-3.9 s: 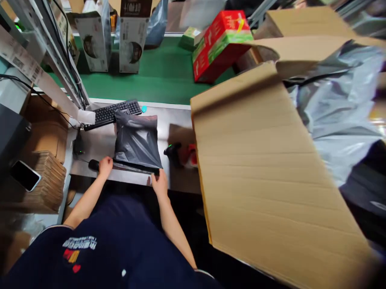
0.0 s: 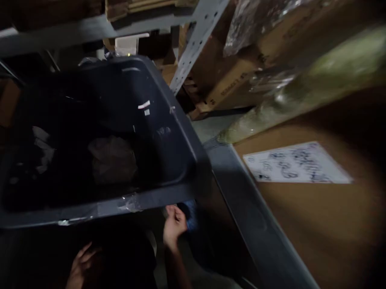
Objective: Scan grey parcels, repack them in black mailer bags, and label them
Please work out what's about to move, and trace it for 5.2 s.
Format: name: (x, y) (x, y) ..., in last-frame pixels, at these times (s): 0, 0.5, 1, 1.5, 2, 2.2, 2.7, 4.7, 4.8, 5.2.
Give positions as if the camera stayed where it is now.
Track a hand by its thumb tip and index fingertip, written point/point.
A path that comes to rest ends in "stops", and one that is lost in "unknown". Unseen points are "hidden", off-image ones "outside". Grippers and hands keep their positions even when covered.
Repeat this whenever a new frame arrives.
left hand: (93, 271)/(104, 260) outside unknown

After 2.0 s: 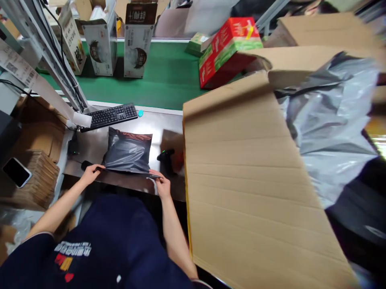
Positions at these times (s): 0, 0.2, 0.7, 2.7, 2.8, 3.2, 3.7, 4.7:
black mailer bag: (128, 153) (129, 152) (130, 150) (130, 148) (130, 148) (130, 148) (130, 148) (133, 146)
white shipping label: hidden hidden hidden outside outside (104, 97) (130, 151) (131, 143)
left hand: (101, 170)/(103, 170) (101, 152)/(103, 158) (108, 146)/(110, 150) outside outside (112, 116)/(109, 118) (118, 150)/(117, 153) (123, 144)/(120, 143)
right hand: (154, 175)/(150, 174) (157, 158)/(151, 162) (156, 147)/(151, 154) (163, 174)/(162, 171) (163, 173)/(162, 170) (148, 156)/(147, 151) (140, 150)/(141, 155) unknown

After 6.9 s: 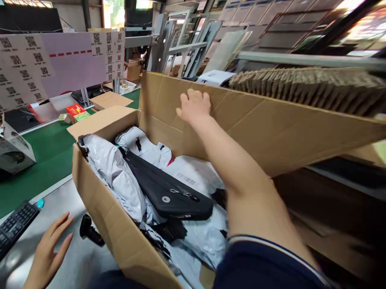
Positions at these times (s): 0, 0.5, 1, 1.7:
small grey parcel: (144, 148) (139, 142) (116, 115) outside
large open cardboard box: (166, 189) (153, 196) stops
left hand: (70, 235)/(73, 218) (78, 232)/(81, 217) (60, 232)/(43, 208) outside
right hand: (175, 109)/(182, 101) (148, 154)/(151, 148) (130, 110)/(139, 108) (5, 284)/(22, 255)

